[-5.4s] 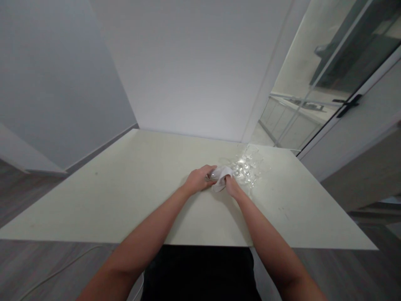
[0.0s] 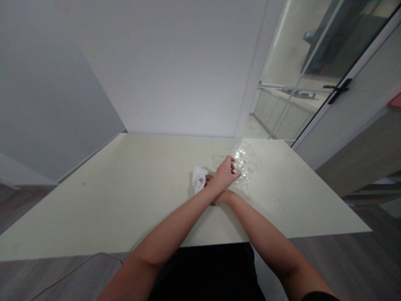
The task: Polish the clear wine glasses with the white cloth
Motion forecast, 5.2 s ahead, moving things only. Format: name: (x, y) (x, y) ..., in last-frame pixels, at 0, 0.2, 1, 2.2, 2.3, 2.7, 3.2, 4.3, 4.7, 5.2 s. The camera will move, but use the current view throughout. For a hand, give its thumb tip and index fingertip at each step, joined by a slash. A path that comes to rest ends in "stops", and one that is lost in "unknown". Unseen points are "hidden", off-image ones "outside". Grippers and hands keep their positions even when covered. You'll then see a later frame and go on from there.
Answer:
left hand: (241, 175)/(236, 163) (236, 172)/(232, 160) (215, 176)/(216, 172) (215, 176)/(216, 172) unknown

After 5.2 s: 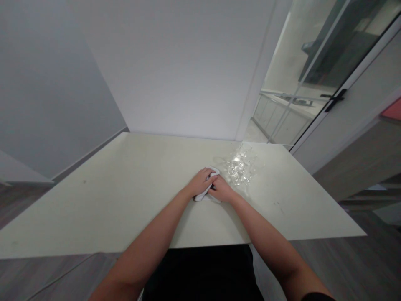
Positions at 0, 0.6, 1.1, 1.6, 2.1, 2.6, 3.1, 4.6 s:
white cloth: (207, 187) (208, 174) (205, 182) (205, 182) (204, 182) hidden hidden (207, 175)
clear wine glass: (233, 171) (236, 172) (206, 159) (157, 147) stops
clear wine glass: hidden hidden (247, 172) (247, 172) (247, 172) (247, 172) hidden (145, 158)
left hand: (215, 177)/(217, 174) (246, 173)/(242, 167) (214, 154)/(208, 155) (163, 141)/(159, 143) (180, 144)/(170, 136) (260, 180)/(259, 168) unknown
right hand: (207, 189)/(205, 184) (211, 180)/(208, 177) (206, 191)/(204, 185) stops

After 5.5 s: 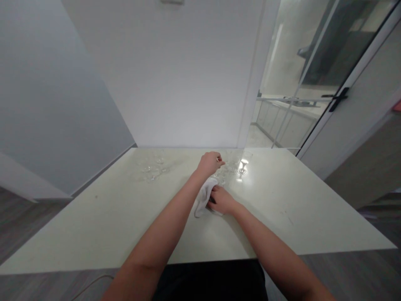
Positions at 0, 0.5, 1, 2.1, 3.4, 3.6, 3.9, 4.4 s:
white cloth: (206, 196) (201, 199) (201, 199) (203, 208) (202, 198) stops
clear wine glass: (150, 172) (150, 172) (150, 172) (150, 172) (167, 177) (159, 178) stops
clear wine glass: (221, 166) (200, 158) (174, 160) (174, 169) stops
clear wine glass: (243, 164) (243, 164) (243, 164) (243, 164) (178, 159) stops
left hand: (225, 163)/(222, 163) (202, 157)/(199, 157) (179, 156)/(176, 156) (243, 163)/(243, 153) (171, 170)/(170, 170) (164, 170)/(163, 170) (161, 171)/(162, 169) (172, 171)/(167, 160)

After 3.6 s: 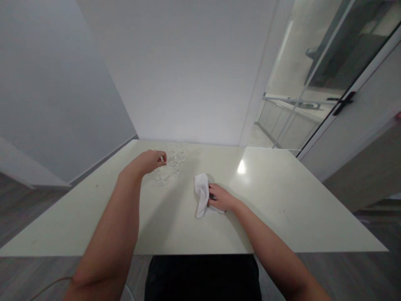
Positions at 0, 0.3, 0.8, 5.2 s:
white cloth: (202, 193) (202, 193) (202, 193) (216, 189)
left hand: (165, 164)/(164, 163) (163, 164)/(163, 162) (173, 165)/(168, 153) unknown
right hand: (207, 201)/(204, 199) (207, 201)/(205, 199) (206, 202)/(204, 199) (213, 189)/(208, 184)

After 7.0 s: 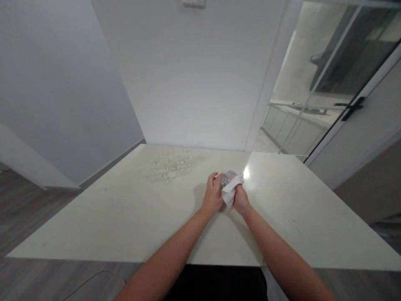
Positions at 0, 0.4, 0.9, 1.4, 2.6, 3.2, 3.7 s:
clear wine glass: (226, 179) (229, 188) (224, 190) (225, 189) (226, 189) (224, 193) (226, 190)
left hand: (227, 191)/(225, 175) (231, 190)/(232, 182) (223, 194)/(225, 185) (223, 192)/(223, 186) (227, 197)/(225, 188) (227, 195)/(224, 200) (227, 193)/(222, 186)
right hand: (235, 179)/(228, 177) (235, 180)/(234, 177) (227, 185)/(229, 179) (230, 182)/(232, 178) (231, 181)/(232, 178) (228, 186)/(229, 180) (235, 178)/(235, 176)

